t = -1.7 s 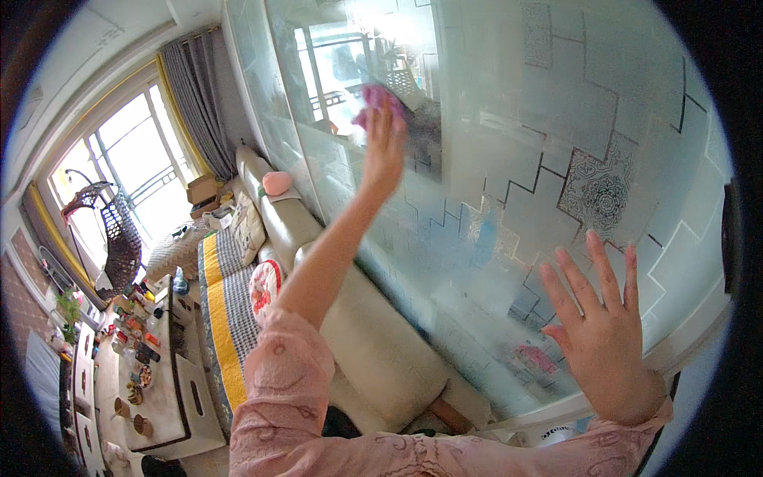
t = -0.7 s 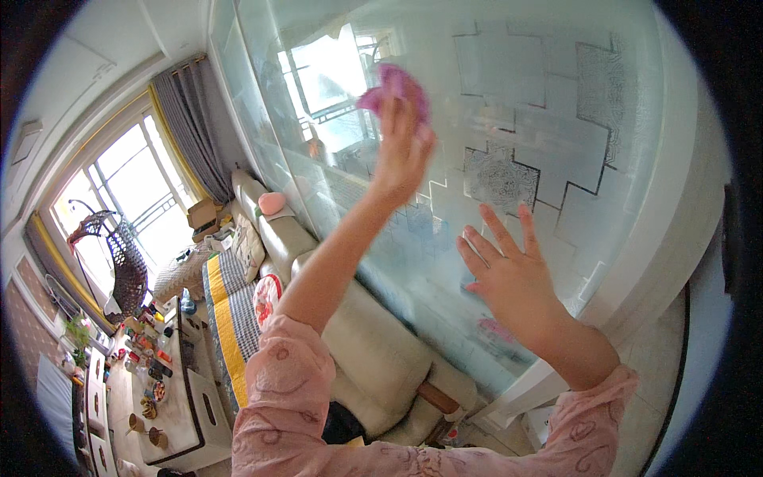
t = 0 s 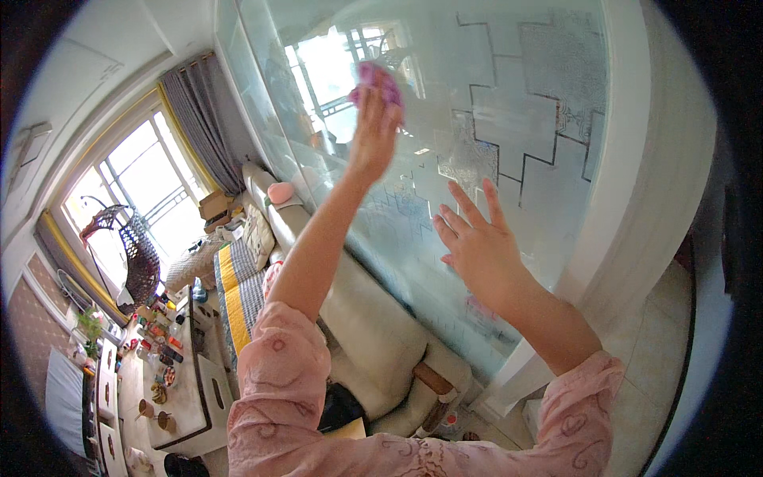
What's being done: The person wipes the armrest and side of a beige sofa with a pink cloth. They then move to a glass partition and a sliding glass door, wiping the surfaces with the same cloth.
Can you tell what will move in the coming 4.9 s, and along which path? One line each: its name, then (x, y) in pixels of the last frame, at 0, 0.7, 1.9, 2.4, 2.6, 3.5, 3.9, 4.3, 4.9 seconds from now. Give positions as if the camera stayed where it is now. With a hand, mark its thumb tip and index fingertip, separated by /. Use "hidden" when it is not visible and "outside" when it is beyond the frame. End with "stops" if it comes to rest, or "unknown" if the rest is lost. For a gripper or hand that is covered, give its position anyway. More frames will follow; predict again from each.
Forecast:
pink cloth: (377, 91) (368, 104) (374, 109) (372, 143) (413, 206) (417, 98) (437, 220) (434, 155) (462, 269)
left hand: (398, 111)/(381, 83) (376, 105)/(359, 84) (377, 115)/(362, 94) (376, 172)/(374, 150) (407, 221)/(416, 201) (422, 350)/(419, 348) (427, 380)/(428, 380) (422, 399)/(426, 396) (403, 398)/(425, 399)
right hand: (450, 260)/(444, 220) (438, 257)/(434, 219) (433, 254)/(431, 219) (431, 257)/(431, 229) (439, 235)/(434, 217) (426, 118)/(407, 92) (448, 242)/(436, 214) (443, 178)/(429, 157) (470, 286)/(454, 266)

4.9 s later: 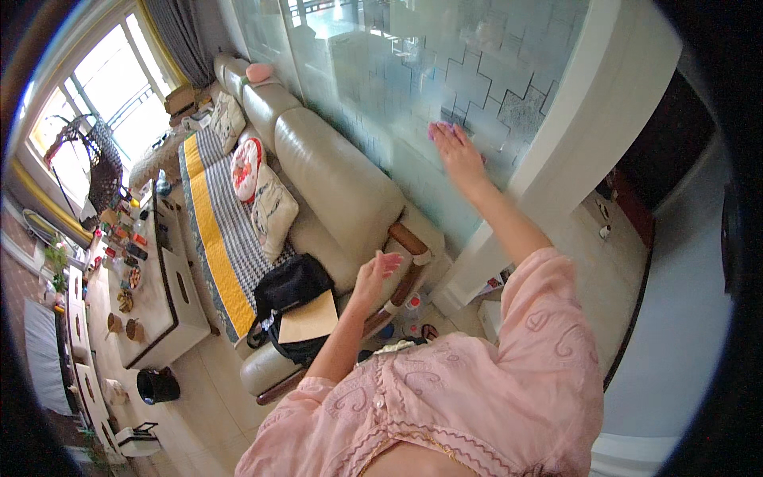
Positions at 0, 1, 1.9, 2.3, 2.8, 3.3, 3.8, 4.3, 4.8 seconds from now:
pink cloth: (442, 131) hidden (470, 135) (455, 153) (449, 192) (480, 141) (472, 180) (455, 175) (466, 45)
left hand: (380, 252)/(400, 258) (424, 241)/(427, 242) (442, 253)/(442, 255) (427, 249)/(429, 252) (423, 247)/(427, 248) (443, 253)/(445, 244) (444, 256)/(446, 251) (438, 245)/(438, 243) (435, 246)/(435, 245)
right hand: (448, 148)/(436, 126) (511, 51)/(499, 17) (476, 157)/(465, 133) (462, 168)/(451, 147) (452, 203)/(443, 184) (485, 167)/(476, 144) (478, 194)/(469, 174) (460, 185)/(450, 168) (472, 71)/(463, 46)

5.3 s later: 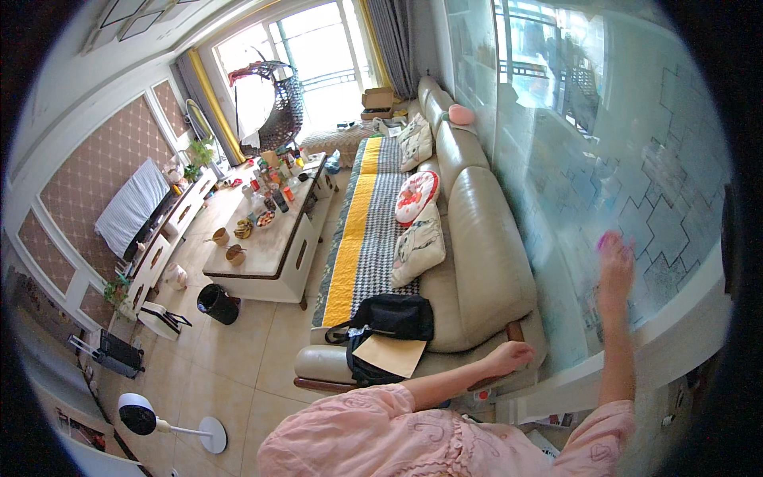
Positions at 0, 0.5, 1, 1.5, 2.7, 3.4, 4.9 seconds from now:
pink cloth: (609, 242) (604, 251) (656, 162) (568, 275) (287, 370) (157, 344) (146, 257)
left hand: (529, 356)/(530, 355) (527, 361)/(530, 358) (526, 358)/(530, 357) (481, 343)/(489, 342) (274, 372)/(281, 368) (150, 345)/(154, 349) (142, 259)/(140, 255)
right hand: (611, 257)/(610, 235) (605, 264)/(602, 244) (647, 188)/(650, 163) (571, 288)/(571, 273) (293, 372)/(293, 358) (157, 336)/(159, 338) (150, 254)/(153, 255)

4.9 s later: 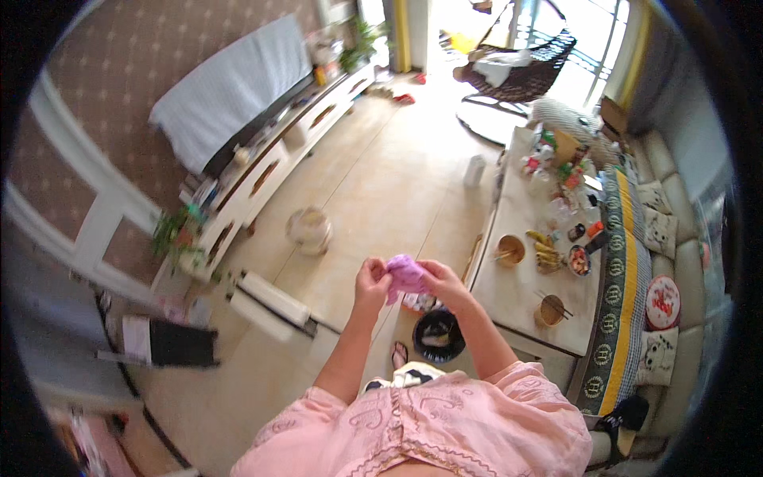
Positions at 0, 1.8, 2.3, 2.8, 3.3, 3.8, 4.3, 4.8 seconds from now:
pink cloth: (404, 275) (422, 58) (434, 43) (446, 31) (460, 24) (478, 23) (500, 32) (503, 37)
sliding glass door: (572, 36) (572, 36) (572, 36) (572, 36) (572, 36) (572, 36) (572, 36) (556, 40)
left hand: (389, 278)/(386, 267) (413, 52)/(413, 54) (426, 34)/(427, 38) (441, 27)/(442, 28) (459, 21)/(461, 23) (479, 23)/(480, 25) (512, 21)/(513, 22) (527, 24)/(528, 26)
right hand: (420, 270)/(413, 267) (432, 54)/(431, 58) (447, 43)/(446, 46) (454, 31)/(453, 33) (464, 23)/(463, 26) (483, 22)/(482, 24) (504, 31)/(505, 33) (507, 36)/(508, 38)

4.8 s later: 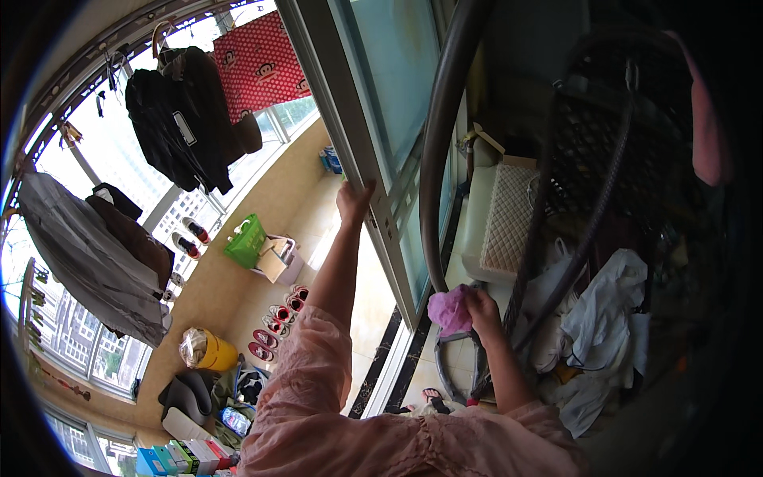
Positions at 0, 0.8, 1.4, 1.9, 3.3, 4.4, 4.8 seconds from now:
pink cloth: (451, 310) (423, 317) (369, 333) (319, 351) (98, 198) (78, 300) (60, 313)
sliding glass door: (399, 131) (359, 153) (303, 205) (254, 261) (214, 249) (222, 304) (193, 348)
left hand: (373, 181)/(357, 182) (347, 225)/(334, 222) (290, 321)/(278, 309) (244, 386)/(227, 384) (145, 229)/(75, 189) (124, 359)/(79, 344) (120, 375)/(76, 361)
right hand: (465, 296)/(461, 294) (431, 299)/(428, 302) (372, 313)/(370, 314) (323, 329)/(322, 323) (104, 238)/(70, 188) (103, 352)/(71, 345) (96, 370)/(66, 365)

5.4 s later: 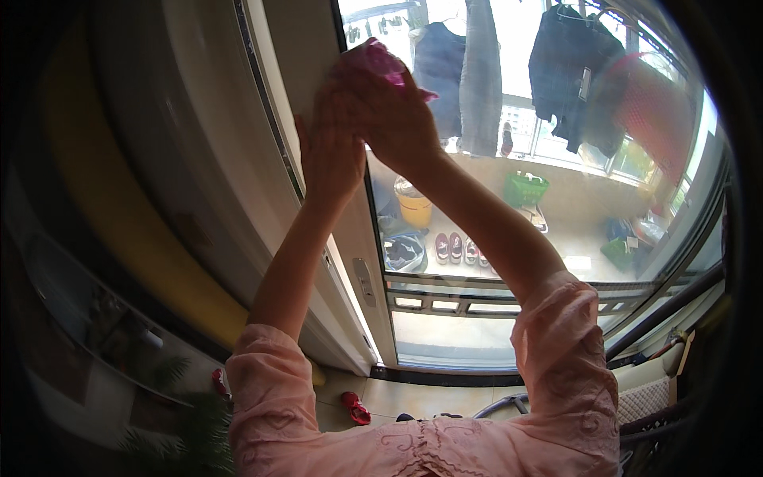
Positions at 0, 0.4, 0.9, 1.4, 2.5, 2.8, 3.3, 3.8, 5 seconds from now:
pink cloth: (374, 74) (446, 110) (522, 29) (518, 83) (483, 63) (463, 98) (426, 207) (497, 92) (562, 188)
sliding glass door: (525, 191) (536, 189) (510, 195) stops
left hand: (359, 137)/(343, 98) (441, 161)/(450, 115) (541, 76)/(511, 14) (521, 137)/(492, 77) (496, 79)/(456, 22) (484, 138)/(453, 80) (438, 240)/(413, 196) (507, 136)/(485, 80) (554, 223)/(555, 178)
right hand: (354, 115)/(340, 88) (437, 151)/(424, 126) (505, 62)/(503, 20) (499, 121)/(492, 83) (473, 68)/(463, 29) (457, 126)/(447, 91) (428, 222)/(413, 200) (476, 120)/(468, 82) (538, 211)/(550, 183)

